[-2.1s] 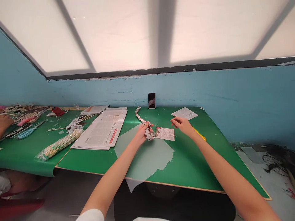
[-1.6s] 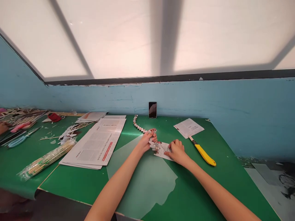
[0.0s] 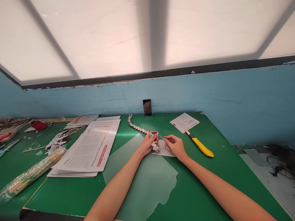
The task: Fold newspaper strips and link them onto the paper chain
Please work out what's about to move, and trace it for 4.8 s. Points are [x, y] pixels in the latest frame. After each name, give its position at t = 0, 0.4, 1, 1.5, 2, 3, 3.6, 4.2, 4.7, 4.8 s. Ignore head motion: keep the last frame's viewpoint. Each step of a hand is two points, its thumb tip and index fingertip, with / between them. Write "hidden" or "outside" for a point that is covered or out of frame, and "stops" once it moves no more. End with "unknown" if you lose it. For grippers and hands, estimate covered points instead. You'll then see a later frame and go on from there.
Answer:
left hand: [157, 135]/[157, 133] [160, 135]/[160, 134] [160, 136]/[158, 132] [162, 138]/[159, 135] [161, 137]/[160, 135] [165, 141]/[164, 141] [164, 141]/[162, 143] [165, 143]/[163, 141] [164, 141]/[162, 141] [163, 139]/[162, 138]

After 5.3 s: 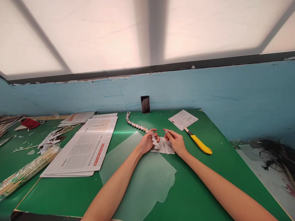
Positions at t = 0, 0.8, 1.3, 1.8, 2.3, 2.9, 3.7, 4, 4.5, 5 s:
left hand: [155, 134]/[156, 131] [163, 141]/[161, 136] [163, 141]/[160, 137] [164, 144]/[162, 138] [165, 145]/[162, 138] [165, 145]/[162, 138] [165, 146]/[162, 138] [166, 147]/[162, 139] [166, 148]/[162, 141] [167, 149]/[163, 141]
right hand: [167, 132]/[164, 131] [164, 136]/[166, 138] [165, 139]/[164, 140] [165, 142]/[164, 144] [164, 142]/[164, 144] [165, 143]/[163, 144] [165, 142]/[163, 144] [165, 142]/[164, 144] [166, 144]/[165, 147] [166, 142]/[165, 143]

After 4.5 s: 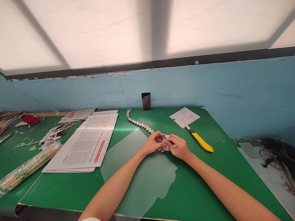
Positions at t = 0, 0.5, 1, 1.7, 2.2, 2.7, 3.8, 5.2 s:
left hand: [167, 146]/[163, 139] [168, 146]/[164, 139] [166, 139]/[164, 137] [165, 138]/[163, 137] [165, 138]/[164, 135] [165, 138]/[164, 136] [165, 138]/[164, 136] [165, 139]/[162, 132]
right hand: [167, 141]/[166, 144] [167, 140]/[166, 141] [168, 139]/[168, 140] [167, 138]/[169, 141] [167, 138]/[168, 141] [167, 137]/[168, 140] [167, 137]/[167, 140] [165, 141]/[166, 137]

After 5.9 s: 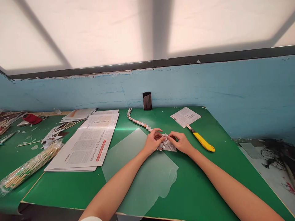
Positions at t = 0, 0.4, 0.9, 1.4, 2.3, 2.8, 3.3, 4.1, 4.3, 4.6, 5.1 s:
right hand: [168, 137]/[169, 141] [168, 137]/[166, 141] [167, 137]/[165, 132] [167, 137]/[166, 136] stops

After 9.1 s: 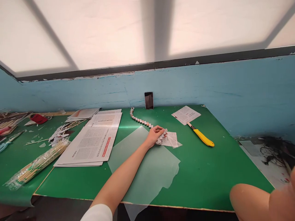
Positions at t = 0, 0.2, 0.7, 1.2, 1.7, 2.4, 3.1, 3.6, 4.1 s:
small newspaper piece: [169, 139] [169, 139] [169, 139] [167, 139] [175, 124] [161, 124] stops
left hand: [165, 130]/[163, 130] [165, 129]/[163, 130] [165, 128]/[162, 129] [157, 123]/[156, 125] [153, 122]/[156, 123] [155, 121]/[155, 123] [157, 126]/[157, 125] [156, 129]/[159, 127] [159, 123]/[159, 125]

